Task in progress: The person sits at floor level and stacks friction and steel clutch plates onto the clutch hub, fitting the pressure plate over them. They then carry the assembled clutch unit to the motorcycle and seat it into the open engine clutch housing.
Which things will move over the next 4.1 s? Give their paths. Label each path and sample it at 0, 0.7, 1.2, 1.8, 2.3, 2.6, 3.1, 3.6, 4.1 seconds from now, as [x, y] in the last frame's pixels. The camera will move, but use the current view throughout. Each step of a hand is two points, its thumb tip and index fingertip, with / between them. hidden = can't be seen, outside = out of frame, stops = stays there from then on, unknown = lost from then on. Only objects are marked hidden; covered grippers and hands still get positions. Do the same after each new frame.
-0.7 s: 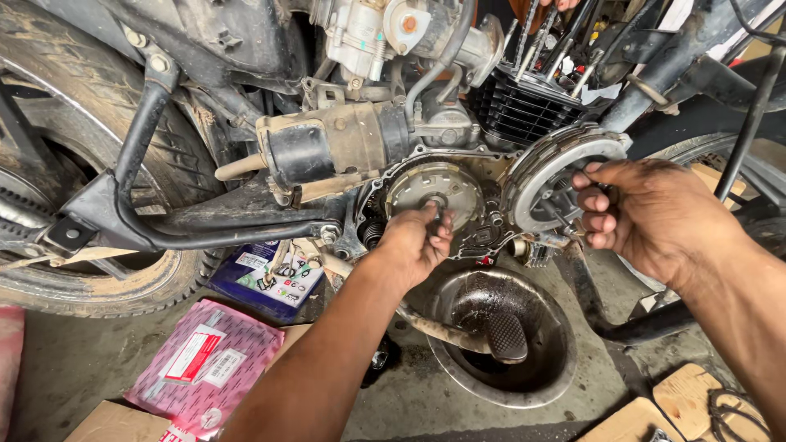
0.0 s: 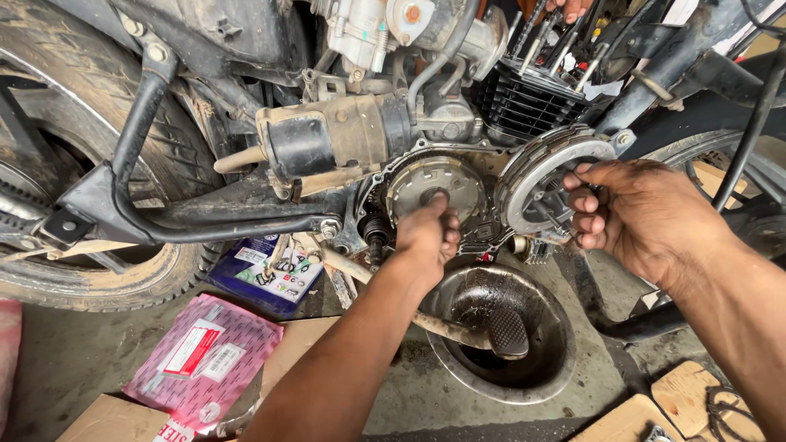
round metal clutch plate and hub assembly: [556, 184] [520, 202] [508, 206] [516, 213] [505, 217] [497, 224] [467, 232] [475, 262] [474, 259]
left hand: [443, 200]/[455, 216] [438, 218]/[440, 228] [425, 197]/[446, 209] [438, 210]/[446, 215] [430, 203]/[447, 223] [428, 248]/[442, 270] [490, 286]/[484, 301] [446, 253]/[457, 214] [447, 247]/[455, 223]
right hand: [585, 168]/[571, 187] [543, 189]/[532, 205] [534, 191]/[522, 207] [540, 199]/[529, 216] [532, 203]/[519, 219] [522, 212]/[509, 227] [495, 220]/[479, 233] [508, 247]/[497, 267] [504, 243]/[492, 265]

